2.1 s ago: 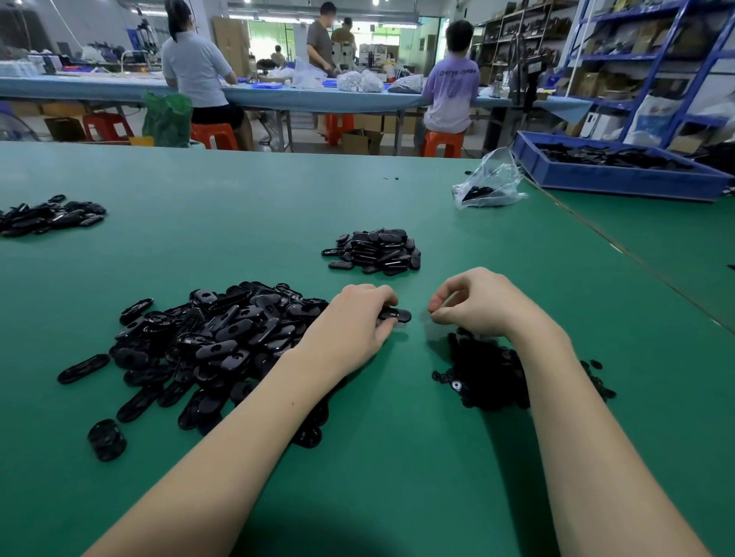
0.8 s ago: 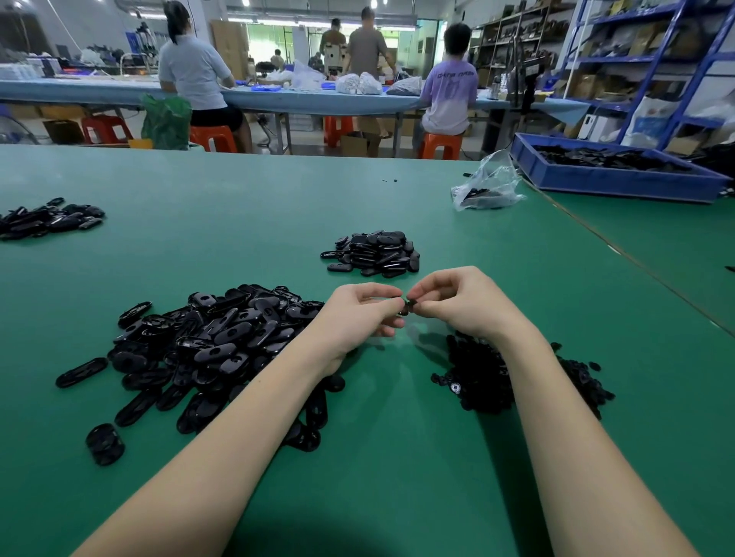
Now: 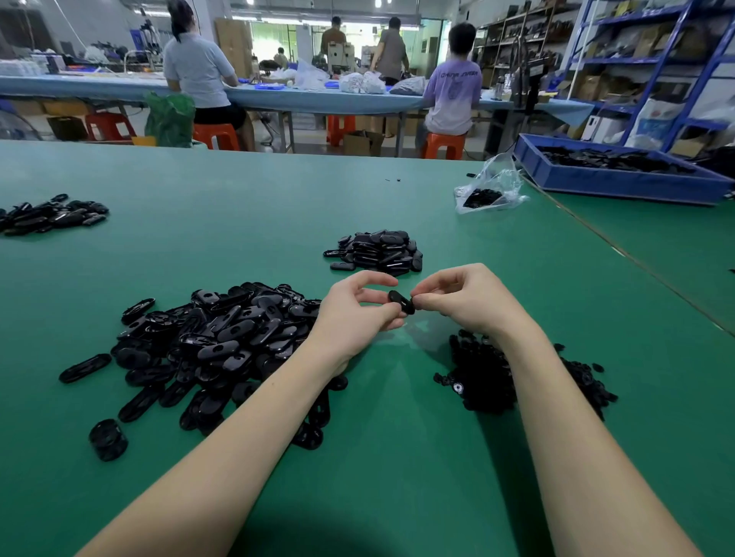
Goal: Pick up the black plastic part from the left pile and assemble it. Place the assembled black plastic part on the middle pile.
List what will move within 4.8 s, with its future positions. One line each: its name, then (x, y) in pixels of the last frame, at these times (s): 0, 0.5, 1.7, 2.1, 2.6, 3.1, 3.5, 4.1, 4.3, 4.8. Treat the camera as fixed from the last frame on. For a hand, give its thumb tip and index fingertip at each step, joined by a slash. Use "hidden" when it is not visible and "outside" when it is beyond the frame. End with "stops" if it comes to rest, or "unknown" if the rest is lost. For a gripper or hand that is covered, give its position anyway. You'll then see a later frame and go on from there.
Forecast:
black oval plastic shell: (401, 302) (400, 298) (392, 299) (383, 294) hidden hidden hidden hidden hidden hidden
left hand: (399, 311)/(397, 290) (405, 312)/(401, 291) (395, 307)/(393, 298) (387, 299)/(387, 285) (391, 242)/(380, 242) (345, 264)/(357, 268) (343, 303)/(349, 299) (388, 298)/(400, 293) (380, 308)/(394, 298) (379, 312)/(392, 301)
right hand: (413, 299)/(413, 298) (406, 299)/(413, 300) (401, 303)/(410, 304) (394, 294)/(403, 294) (420, 286)/(419, 289) (410, 292)/(411, 296) (394, 309)/(395, 314) (465, 305)/(455, 308) (474, 321)/(463, 319) (432, 313)/(437, 310)

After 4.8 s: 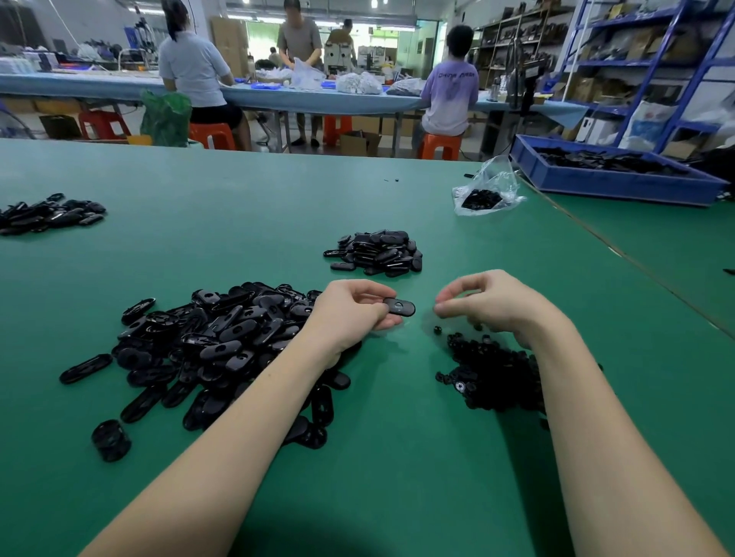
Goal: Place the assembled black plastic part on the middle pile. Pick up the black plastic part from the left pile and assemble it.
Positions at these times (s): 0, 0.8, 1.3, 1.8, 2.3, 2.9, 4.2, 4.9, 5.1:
left hand: (381, 312)/(394, 301) (404, 311)/(403, 295) (397, 313)/(402, 298) (396, 313)/(395, 301) (394, 307)/(397, 294) (389, 247)/(384, 244) (314, 285)/(332, 280) (395, 279)/(400, 275) (396, 293)/(405, 287)
right hand: (433, 312)/(438, 309) (413, 302)/(415, 298) (402, 308)/(414, 304) (401, 308)/(411, 308) (403, 300)/(412, 298) (421, 299)/(428, 301) (386, 311)/(387, 316) (434, 305)/(430, 313) (441, 301)/(437, 309)

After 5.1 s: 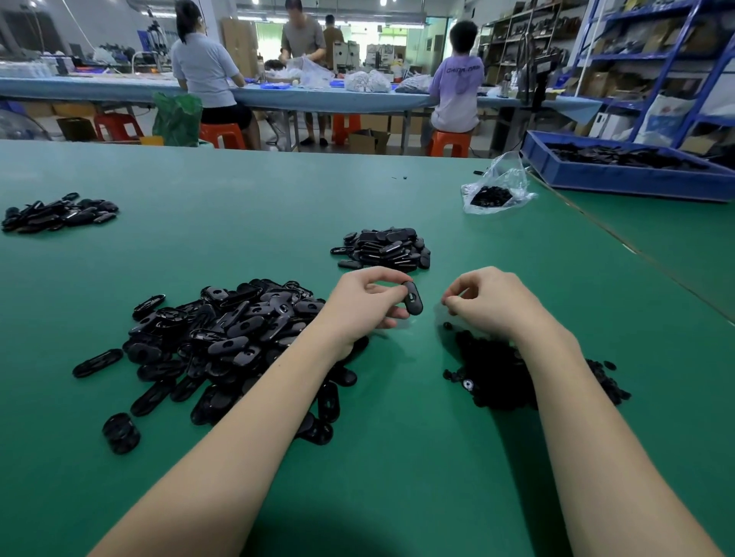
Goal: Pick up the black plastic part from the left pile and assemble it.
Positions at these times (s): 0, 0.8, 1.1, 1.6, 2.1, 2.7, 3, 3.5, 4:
black oval plastic shell: (411, 297) (410, 285) (414, 293) (419, 284) (419, 286) (412, 288) (406, 287) (408, 287) hidden
left hand: (403, 290)/(412, 284) (403, 299)/(400, 283) (415, 297)/(420, 279) (421, 298)/(418, 275) (421, 302)/(418, 280) (413, 300)/(420, 287) (410, 297)/(414, 285) (407, 293)/(417, 280) (395, 231)/(391, 230)
right hand: (449, 299)/(444, 307) (424, 296)/(422, 291) (423, 292)/(417, 287) (428, 283)/(429, 281) (427, 288)/(429, 287) (419, 292)/(428, 291) (415, 289)/(424, 291) (418, 284)/(425, 279) (433, 282)/(435, 284)

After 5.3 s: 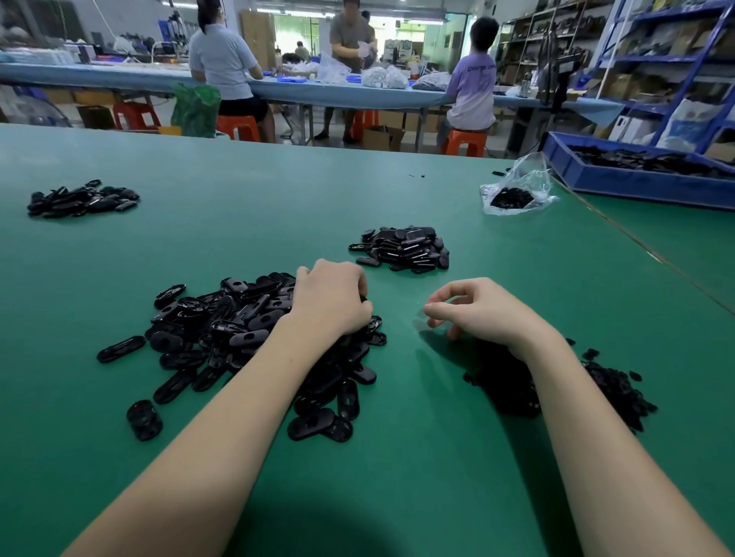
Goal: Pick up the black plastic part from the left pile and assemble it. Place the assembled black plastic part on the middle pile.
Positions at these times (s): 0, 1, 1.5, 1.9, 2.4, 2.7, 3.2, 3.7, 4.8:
left hand: (365, 295)/(365, 292) (408, 308)/(424, 282) (416, 308)/(418, 285) (421, 303)/(426, 286) (428, 303)/(428, 285) (421, 304)/(425, 289) (421, 302)/(422, 289) (421, 298)/(422, 289) (410, 231)/(408, 231)
right hand: (425, 309)/(427, 313) (474, 339)/(474, 335) (447, 285)/(451, 291) (445, 289)/(444, 288) (433, 288)/(439, 291) (430, 292)/(438, 290) (427, 295)/(435, 293) (426, 296)/(439, 295) (449, 298)/(452, 303)

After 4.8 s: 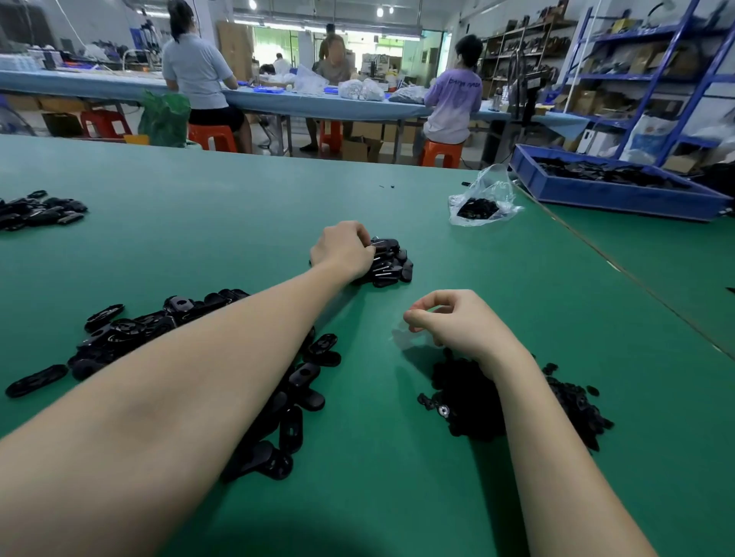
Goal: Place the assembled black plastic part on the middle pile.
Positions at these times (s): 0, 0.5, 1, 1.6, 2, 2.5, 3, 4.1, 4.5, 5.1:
black oval plastic shell: hidden hidden hidden (391, 330) (390, 318) (387, 303) (395, 306) (392, 307) (386, 309) (381, 311)
left hand: (371, 243)/(369, 243) (341, 277)/(344, 280) (333, 332)/(341, 329) (379, 318)/(400, 306) (375, 326)/(383, 308) (377, 322)/(381, 303) (383, 309)/(385, 293) (382, 311)/(389, 297) (388, 320)/(393, 309) (386, 324)/(388, 311)
right hand: (407, 313)/(410, 318) (398, 323)/(400, 327) (395, 329)/(399, 335) (448, 325)/(440, 330) (442, 345)/(442, 341) (404, 303)/(399, 301) (397, 300)/(398, 298) (394, 303)/(409, 304) (394, 316)/(401, 315) (387, 317)/(399, 318)

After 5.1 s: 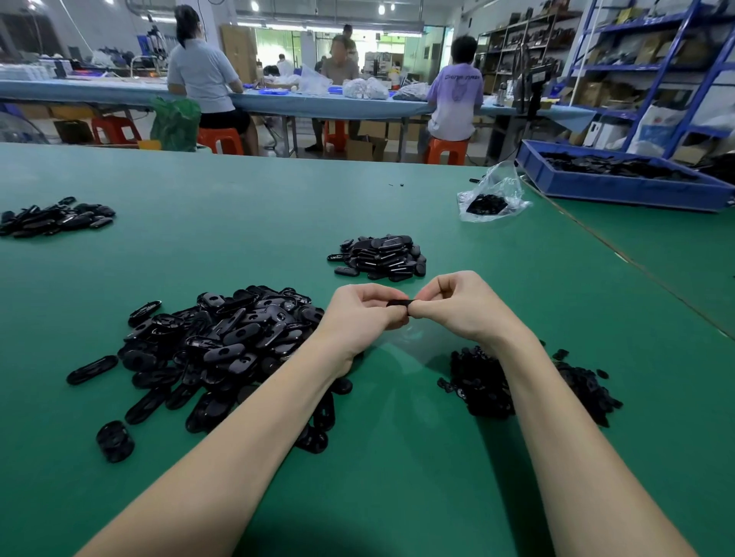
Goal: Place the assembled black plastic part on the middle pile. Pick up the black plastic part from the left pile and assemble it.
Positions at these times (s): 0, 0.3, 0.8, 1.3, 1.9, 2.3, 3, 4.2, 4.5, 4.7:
left hand: (405, 316)/(406, 303) (396, 309)/(407, 296) (386, 232)/(388, 234) (368, 243)/(371, 245) (330, 317)/(340, 314) (325, 310)/(342, 307) (322, 310)/(343, 302) (311, 299)/(332, 291) (316, 296)/(337, 283) (370, 307)/(383, 295)
right hand: (405, 309)/(417, 310) (411, 301)/(418, 297) (411, 296)/(416, 301) (408, 305)/(413, 310) (399, 317)/(402, 321) (402, 309)/(407, 317) (410, 314)/(415, 321) (387, 316)/(390, 320) (391, 322)/(395, 325) (415, 339)/(419, 340)

